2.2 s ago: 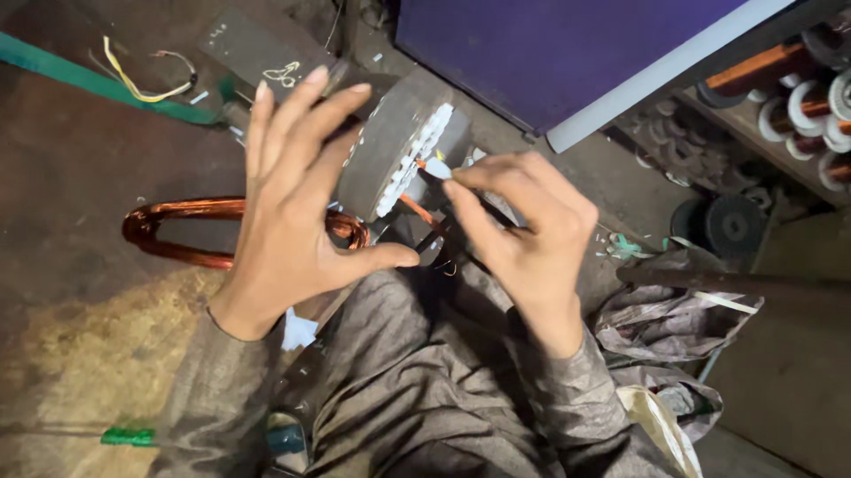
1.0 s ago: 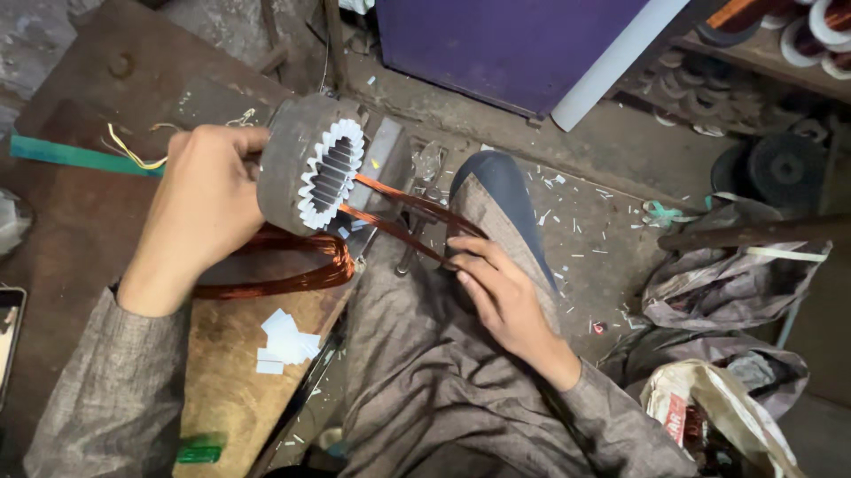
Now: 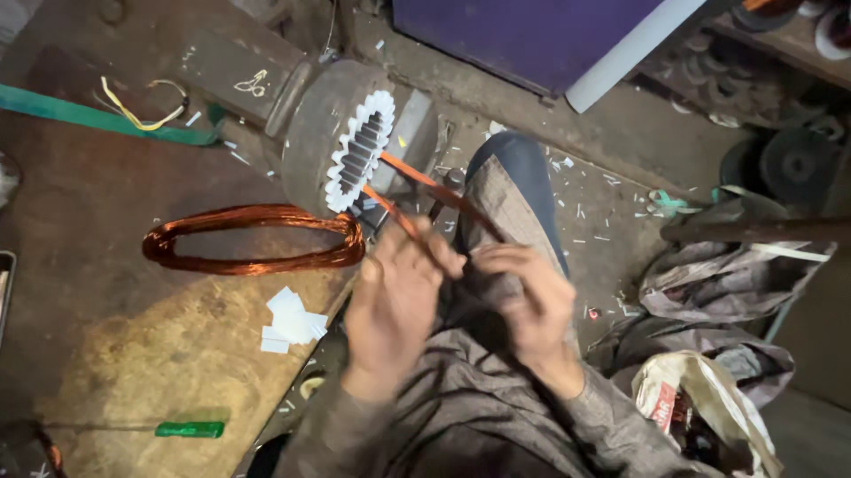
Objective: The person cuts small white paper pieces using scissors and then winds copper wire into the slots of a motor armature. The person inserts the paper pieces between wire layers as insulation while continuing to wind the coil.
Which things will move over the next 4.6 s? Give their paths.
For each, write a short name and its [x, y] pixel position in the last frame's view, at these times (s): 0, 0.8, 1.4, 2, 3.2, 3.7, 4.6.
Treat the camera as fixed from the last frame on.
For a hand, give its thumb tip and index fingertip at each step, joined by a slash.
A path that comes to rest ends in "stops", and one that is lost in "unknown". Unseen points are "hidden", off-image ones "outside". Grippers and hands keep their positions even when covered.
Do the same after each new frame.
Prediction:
copper wire coil: [439, 212] [405, 184] [407, 174] [393, 174] [405, 176] [384, 169] [422, 174]
left hand: [384, 288]/[431, 252] [316, 116]/[318, 121] [342, 117]/[341, 99] [338, 122]/[340, 91] [318, 158]/[336, 142] [323, 162]/[347, 142] [323, 159]/[343, 127]
right hand: [499, 304]/[478, 262] [437, 147]/[447, 154] [413, 150]/[432, 121] [413, 143]/[420, 138] [427, 186]/[427, 164] [400, 224]/[409, 186] [411, 201]/[420, 192]

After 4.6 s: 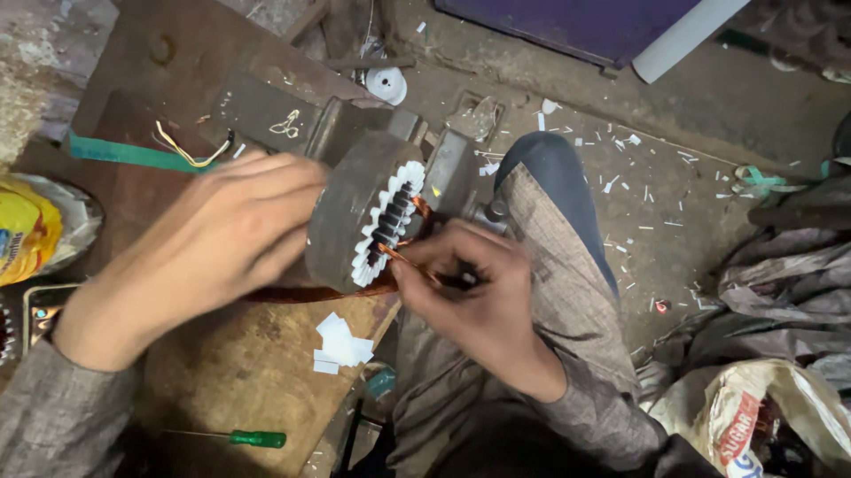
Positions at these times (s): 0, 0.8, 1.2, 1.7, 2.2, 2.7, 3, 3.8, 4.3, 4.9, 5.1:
copper wire coil: [412, 239] [414, 230] [433, 244] [421, 269] [432, 259] [440, 270] [444, 288] [441, 264] [414, 272] [407, 283] [407, 275]
left hand: [307, 239]/[323, 204] [321, 232]/[336, 214] [343, 207]/[342, 199] [329, 206]/[334, 207] [383, 305]/[320, 248] [382, 268]/[324, 246] [388, 261]/[323, 236] [328, 268]/[302, 237] [349, 225]/[336, 209] [373, 232]/[370, 203] [376, 231]/[367, 196]
right hand: [403, 268]/[412, 258] [405, 265]/[410, 256] [447, 300]/[435, 269] [418, 252]/[400, 229] [494, 286]/[476, 276] [517, 299]/[488, 299] [512, 335]/[498, 330] [476, 245]/[496, 181] [418, 268]/[467, 236] [422, 249]/[432, 250] [427, 241]/[439, 239]

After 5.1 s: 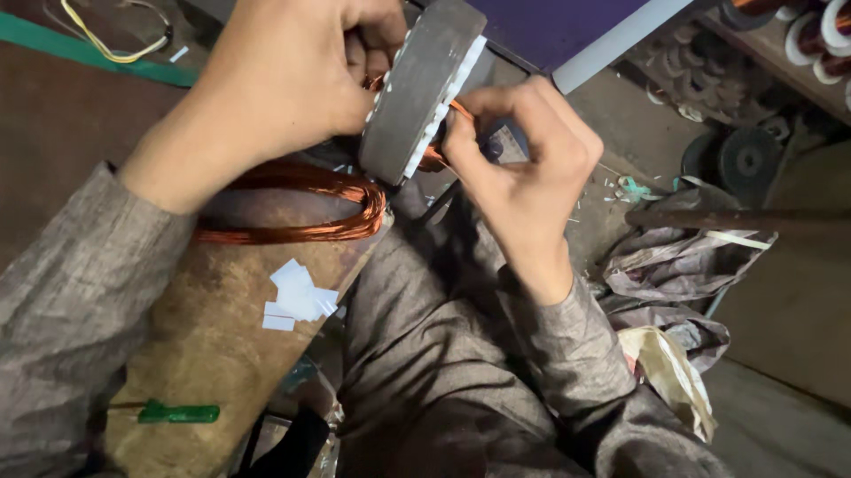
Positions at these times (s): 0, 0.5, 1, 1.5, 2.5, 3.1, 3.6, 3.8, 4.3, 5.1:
copper wire coil: [441, 137] [443, 126] [434, 135] [434, 118] stops
small white paper piece: hidden hidden hidden hidden [428, 289] [455, 95] [429, 73] [430, 74] hidden hidden
left hand: [399, 97]/[400, 47] [406, 76]/[411, 42] [374, 70]/[380, 47] [201, 198]/[207, 202] [421, 308]/[412, 283] [286, 152]/[252, 87] [360, 35]/[352, 24] [360, 46]/[349, 27] [361, 24]/[347, 12] [345, 65]/[354, 32]
right hand: [465, 108]/[479, 105] [465, 102]/[483, 109] [460, 97]/[473, 95] [385, 280]/[388, 271] [428, 292]/[434, 274] [481, 121]/[499, 113] [439, 85]/[453, 73] [440, 78]/[451, 67] [434, 73]/[444, 66] [469, 208]/[464, 210]

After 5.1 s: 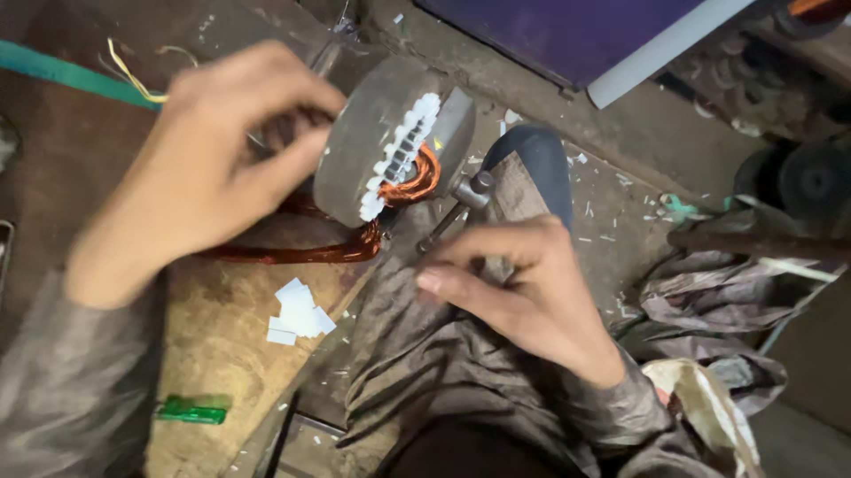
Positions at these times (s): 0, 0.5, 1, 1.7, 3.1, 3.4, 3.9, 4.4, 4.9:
copper wire coil: [416, 178] [406, 202] [413, 199] [420, 201] [441, 199] [448, 205] [431, 213] [452, 202] [452, 202]
small white paper piece: hidden hidden hidden hidden hidden hidden hidden [314, 379] [371, 369]
left hand: [325, 145]/[330, 115] [327, 184]/[352, 141] [374, 195]/[390, 173] [361, 193]/[372, 174] [366, 188]/[368, 156] [379, 177]/[377, 147] [359, 187]/[359, 168] [312, 393]/[296, 383] [379, 375]/[367, 365]
right hand: [449, 272]/[448, 271] [408, 223]/[425, 181] [413, 221]/[423, 202] [440, 253]/[463, 201] [441, 223]/[450, 201] [443, 214]/[454, 189] [437, 221]/[449, 195] [370, 377]/[352, 369] [387, 378]/[382, 361]

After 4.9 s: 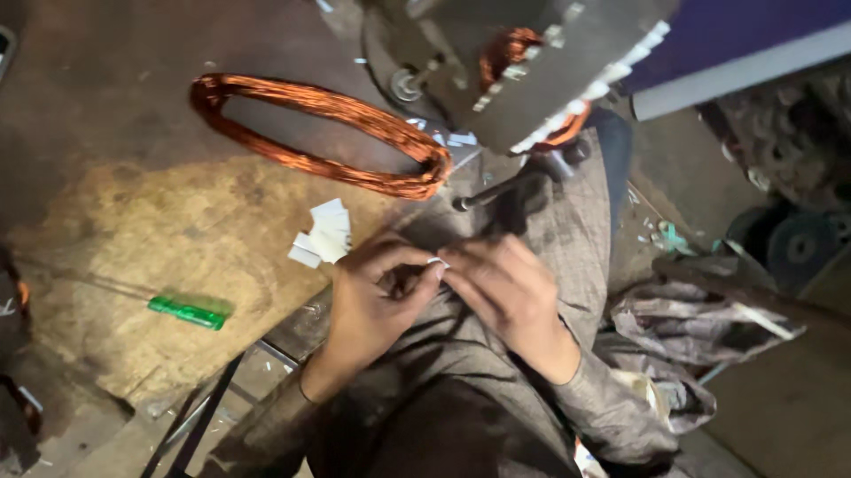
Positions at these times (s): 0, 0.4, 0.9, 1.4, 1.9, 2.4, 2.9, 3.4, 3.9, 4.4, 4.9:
copper wire coil: [565, 129] [565, 129] [565, 129] [565, 129] [565, 129] [555, 115] [549, 113] [578, 111] [592, 103] [604, 81] [613, 84]
small white paper piece: [436, 260] [547, 250] [615, 82] [615, 70] [623, 61] hidden hidden hidden hidden hidden hidden
left hand: [438, 271]/[429, 257] [533, 247]/[529, 221] [614, 93]/[549, 29] [578, 106]/[528, 54] [584, 113]/[535, 48] [554, 119]/[501, 64] [534, 60]/[557, 23] [582, 55]/[609, 8] [557, 37]/[582, 7] [568, 3]/outside [536, 130]/[513, 40]
right hand: [451, 273]/[456, 252] [543, 251]/[557, 236] [629, 99]/[643, 81] [624, 90]/[643, 68] [614, 80]/[652, 46] [568, 137]/[619, 85] [589, 148]/[623, 116] [636, 120]/[658, 97] [602, 143]/[631, 106] [635, 113]/[644, 68] [564, 109]/[613, 106]

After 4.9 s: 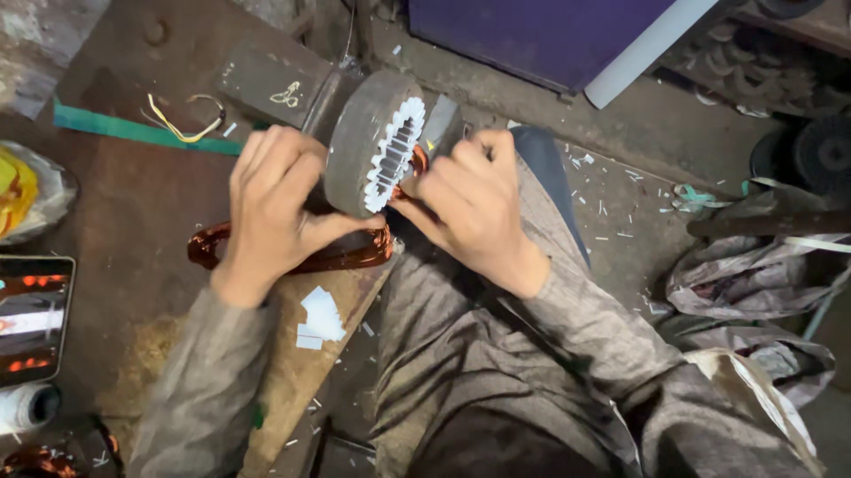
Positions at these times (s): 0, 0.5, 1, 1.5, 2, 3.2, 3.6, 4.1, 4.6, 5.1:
left hand: [382, 222]/[324, 174] [352, 202]/[328, 147] [413, 179]/[357, 139] [432, 176]/[358, 129] [392, 270]/[350, 241] [444, 279]/[436, 268] [454, 303]/[433, 245] [345, 307]/[374, 237] [368, 245]/[363, 217] [441, 292]/[431, 283]
right hand: [393, 201]/[420, 187] [460, 192]/[457, 166] [445, 167]/[422, 158] [474, 138]/[487, 115] [446, 149]/[452, 119] [445, 184]/[465, 203] [433, 269]/[444, 262] [408, 231]/[422, 212] [405, 214]/[419, 215] [402, 214]/[397, 222]

